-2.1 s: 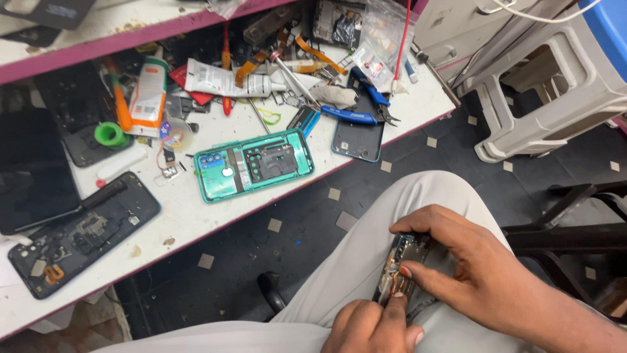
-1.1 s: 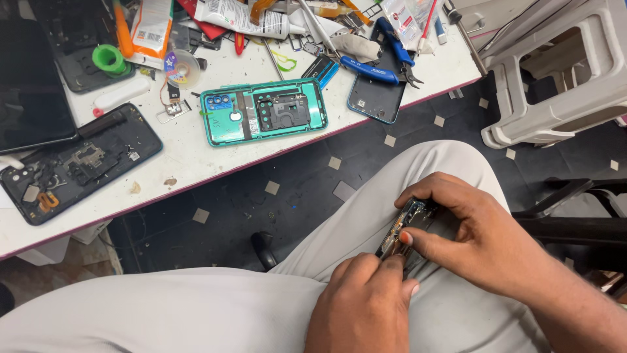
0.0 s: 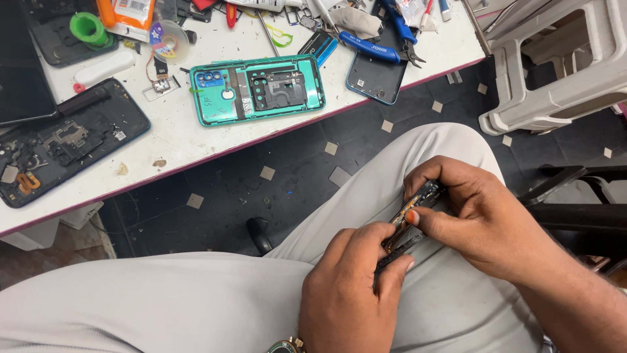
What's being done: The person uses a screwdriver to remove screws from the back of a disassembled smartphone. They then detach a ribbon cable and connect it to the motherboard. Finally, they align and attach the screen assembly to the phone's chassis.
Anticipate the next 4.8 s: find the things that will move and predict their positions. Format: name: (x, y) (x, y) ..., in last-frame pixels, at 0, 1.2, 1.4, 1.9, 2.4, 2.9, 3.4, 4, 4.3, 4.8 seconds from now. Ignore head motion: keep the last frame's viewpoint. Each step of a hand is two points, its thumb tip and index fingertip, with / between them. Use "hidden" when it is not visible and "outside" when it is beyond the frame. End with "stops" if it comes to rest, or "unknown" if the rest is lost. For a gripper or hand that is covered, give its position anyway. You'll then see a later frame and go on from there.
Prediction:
black smartphone screen assembly: (400, 250) (414, 239) (414, 239) (415, 239) (414, 239) stops

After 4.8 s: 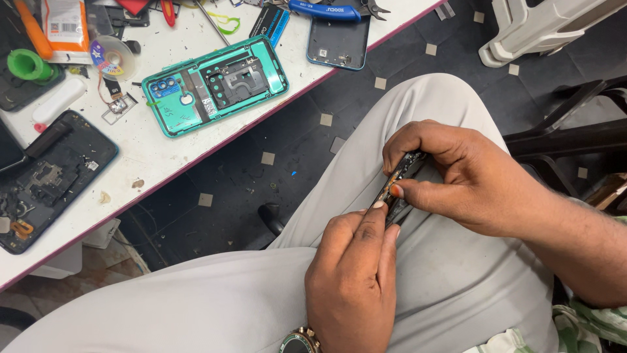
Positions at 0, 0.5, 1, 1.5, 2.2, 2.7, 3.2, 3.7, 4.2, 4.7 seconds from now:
open smartphone chassis with exposed motherboard: (396, 176) (396, 176) (401, 165) (409, 159) (399, 157) (386, 158) (380, 155) (377, 155) stops
black smartphone screen assembly: (396, 212) (396, 212) (395, 208) (399, 261) (398, 274) (400, 277) (394, 275) (393, 277) (389, 272) (384, 269)
left hand: (397, 232)/(381, 204) (397, 232)/(382, 203) (389, 220)/(376, 198) (382, 218)/(385, 203) (357, 209)/(371, 213) (361, 208)/(371, 219) (355, 206)/(365, 217) (348, 202)/(362, 216) (346, 203)/(360, 216) (345, 204)/(362, 211)
right hand: (402, 195)/(390, 173) (402, 195)/(388, 174) (404, 180)/(386, 142) (404, 176)/(388, 126) (398, 164)/(395, 142) (398, 166)/(403, 160) (393, 163)/(395, 158) (391, 162)/(390, 157) (393, 153)/(386, 154) (396, 149)/(389, 160)

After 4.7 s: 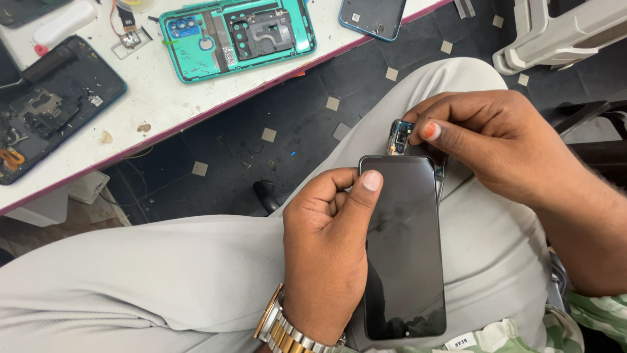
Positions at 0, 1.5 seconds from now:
right hand: (425, 130)/(414, 142) (418, 156)/(422, 177)

